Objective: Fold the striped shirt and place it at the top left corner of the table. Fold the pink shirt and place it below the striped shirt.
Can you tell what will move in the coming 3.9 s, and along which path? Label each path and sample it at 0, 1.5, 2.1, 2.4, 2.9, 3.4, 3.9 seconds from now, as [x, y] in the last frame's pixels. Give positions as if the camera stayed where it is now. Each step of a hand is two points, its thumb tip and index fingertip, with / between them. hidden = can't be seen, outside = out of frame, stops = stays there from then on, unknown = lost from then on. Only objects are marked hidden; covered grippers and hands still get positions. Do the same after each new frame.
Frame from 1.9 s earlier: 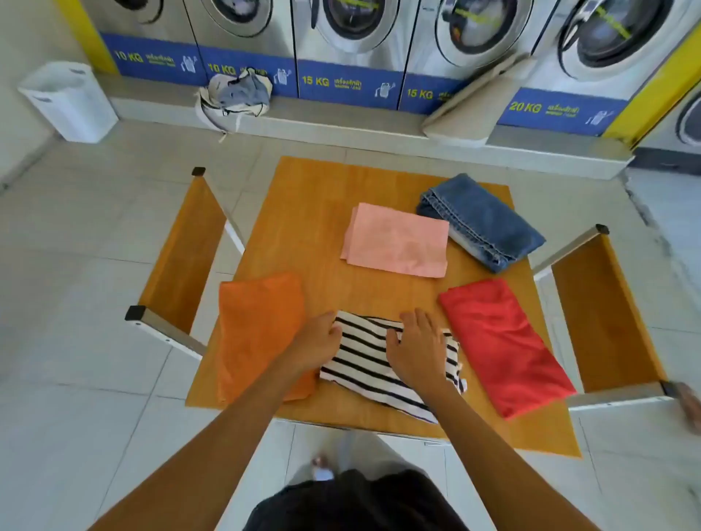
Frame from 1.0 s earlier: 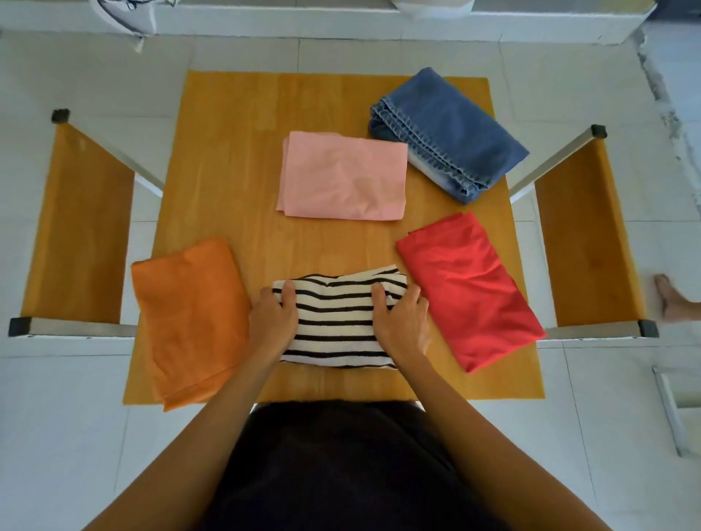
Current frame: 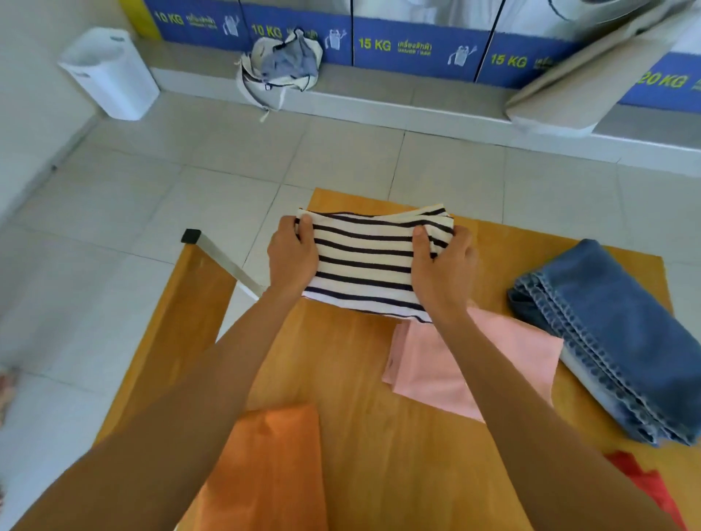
black and white striped shirt: [372, 264] [370, 247] stops
pink shirt: [482, 363] [482, 363] [456, 384] [413, 379] [351, 335] stops
orange shirt: [268, 476] [268, 476] [268, 476] [268, 476] [268, 476] [268, 476] [258, 519]
left hand: [304, 215]/[302, 221] [395, 333]/[388, 305] [409, 349]/[387, 356] [362, 344]/[342, 348] [297, 300]/[282, 302] [265, 396]/[262, 378] [257, 472]/[254, 422]
right hand: [424, 228]/[449, 229] [480, 329]/[496, 324] [498, 384]/[522, 393] [460, 377]/[480, 385] [395, 334]/[414, 340] [430, 408]/[436, 424] outside

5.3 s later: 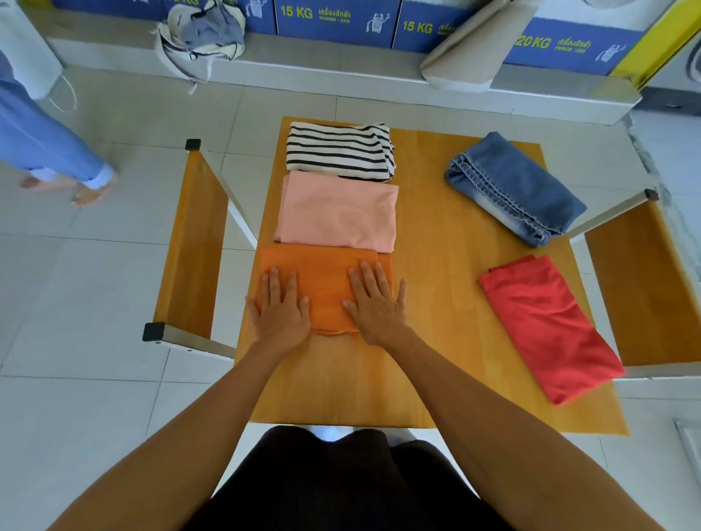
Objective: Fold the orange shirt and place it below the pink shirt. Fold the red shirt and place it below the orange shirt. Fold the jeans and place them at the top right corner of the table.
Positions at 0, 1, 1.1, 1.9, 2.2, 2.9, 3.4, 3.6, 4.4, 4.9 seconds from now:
red shirt: [551, 327] [537, 327] [536, 328] [444, 360] [360, 375] [315, 376] [316, 324] stops
folded blue jeans: [515, 188] [515, 188] [515, 188] [515, 188] [515, 188] [515, 188] [515, 188] [515, 188] [515, 188] [487, 170]
left hand: [308, 295]/[288, 268] [535, 280]/[514, 258] [541, 281]/[508, 263] [420, 334]/[398, 343] [302, 348]/[295, 366] [267, 336]/[257, 326] [283, 335]/[257, 319] [322, 309]/[305, 292] [509, 192]/[501, 170] [483, 204]/[471, 174]
right hand: [346, 298]/[356, 267] [599, 348]/[630, 368] [599, 350]/[628, 375] [480, 324]/[488, 338] [397, 331]/[404, 335] [365, 338]/[377, 324] [337, 357]/[338, 327] [359, 333]/[367, 317] [534, 211]/[557, 206] [495, 206]/[523, 186]

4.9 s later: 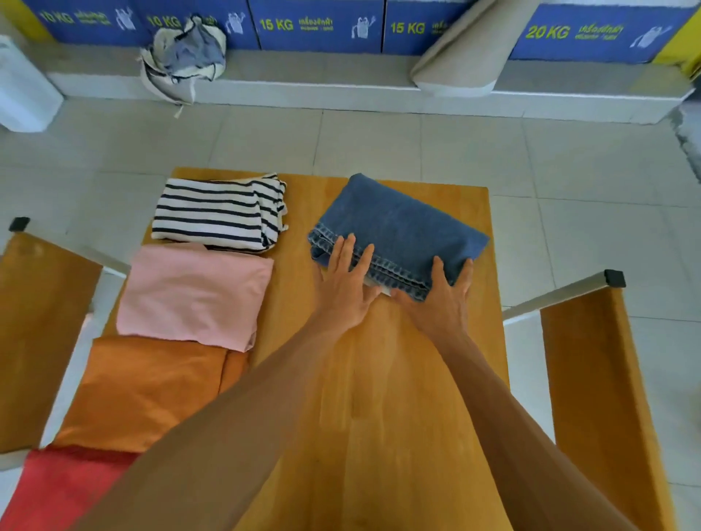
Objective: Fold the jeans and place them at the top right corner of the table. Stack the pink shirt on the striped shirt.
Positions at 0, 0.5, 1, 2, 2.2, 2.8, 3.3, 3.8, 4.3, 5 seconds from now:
pink shirt: [194, 296] [194, 296] [194, 296] [193, 297] [193, 295] [178, 293] [155, 177] [197, 190] [193, 199] [177, 212]
folded blue jeans: [394, 235] [351, 211] stops
left hand: [381, 283]/[369, 243] [338, 268]/[325, 224] [339, 268]/[328, 221] [139, 283]/[129, 277] [148, 277]/[139, 283] [129, 267]/[141, 274] [99, 158]/[120, 168] [144, 174]/[158, 181] [149, 186]/[150, 182] [195, 186]/[203, 170]
right hand: [392, 288]/[440, 257] [372, 251]/[394, 211] [375, 255]/[400, 210] [238, 290]/[270, 292] [229, 285]/[267, 291] [209, 293]/[223, 293] [225, 158]/[233, 188] [257, 184]/[266, 197] [259, 192]/[276, 182] [223, 196]/[245, 174]

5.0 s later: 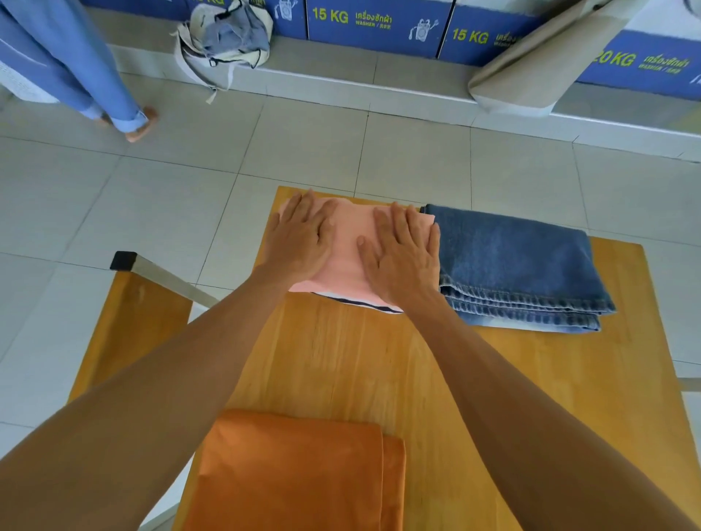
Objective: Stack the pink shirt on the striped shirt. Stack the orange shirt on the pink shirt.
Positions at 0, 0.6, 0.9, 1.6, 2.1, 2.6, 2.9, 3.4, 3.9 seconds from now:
orange shirt: [300, 476] [300, 476] [300, 476] [302, 476] [299, 479] [319, 454] [322, 457] [369, 263] [358, 232]
left hand: [327, 220]/[329, 198] [321, 226]/[314, 193] [263, 301]/[254, 269] [225, 455]/[216, 447] [224, 443]/[225, 433] [252, 408]/[244, 415] [251, 411]/[248, 411] [280, 198]/[281, 207] [283, 196]/[279, 199]
right hand: [366, 238]/[383, 209] [361, 238]/[381, 207] [343, 286]/[366, 253] [333, 492]/[405, 486] [348, 490]/[383, 474] [385, 448]/[405, 446] [386, 448]/[405, 446] [446, 245]/[460, 247] [421, 214]/[432, 221]

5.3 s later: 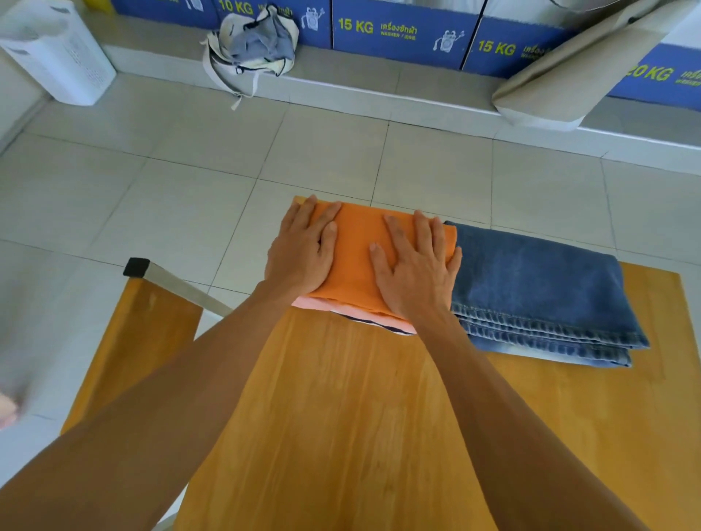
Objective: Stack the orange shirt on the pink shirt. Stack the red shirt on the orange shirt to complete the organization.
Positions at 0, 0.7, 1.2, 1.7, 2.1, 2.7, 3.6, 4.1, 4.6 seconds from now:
red shirt: outside outside outside outside outside outside [365, 242] [365, 233] [367, 244]
left hand: [332, 223]/[332, 201] [257, 386]/[271, 360] outside outside outside outside [283, 173]/[277, 187] [289, 173]/[289, 187] [293, 182]/[283, 184]
right hand: [377, 244]/[394, 216] [359, 417]/[365, 379] outside outside outside outside [466, 198]/[466, 215] [455, 211]/[458, 215] [462, 227]/[462, 231]

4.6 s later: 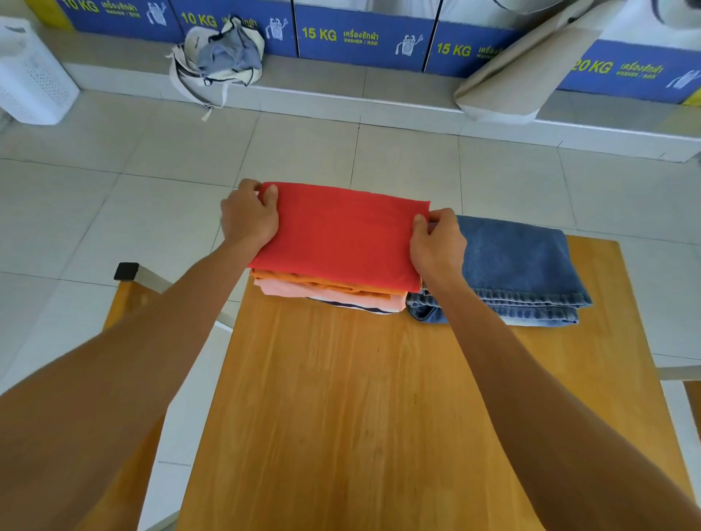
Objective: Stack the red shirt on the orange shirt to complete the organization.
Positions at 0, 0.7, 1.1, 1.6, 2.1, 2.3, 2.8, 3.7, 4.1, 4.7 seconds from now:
left hand: [269, 183]/[260, 187] [308, 190]/[302, 170] [315, 204]/[318, 186] [311, 208]/[312, 189] [270, 199]/[262, 213] [262, 198]/[258, 211] [255, 204]/[265, 229] [331, 218]/[324, 189] [328, 213]/[309, 181] [312, 209]/[301, 185]
right hand: [424, 213]/[426, 217] [372, 203]/[385, 181] [344, 223]/[357, 197] [358, 228]/[378, 198] [406, 212]/[422, 229] [419, 213]/[422, 229] [413, 214]/[413, 239] [342, 227]/[352, 199] [342, 222]/[360, 195] [376, 218]/[402, 197]

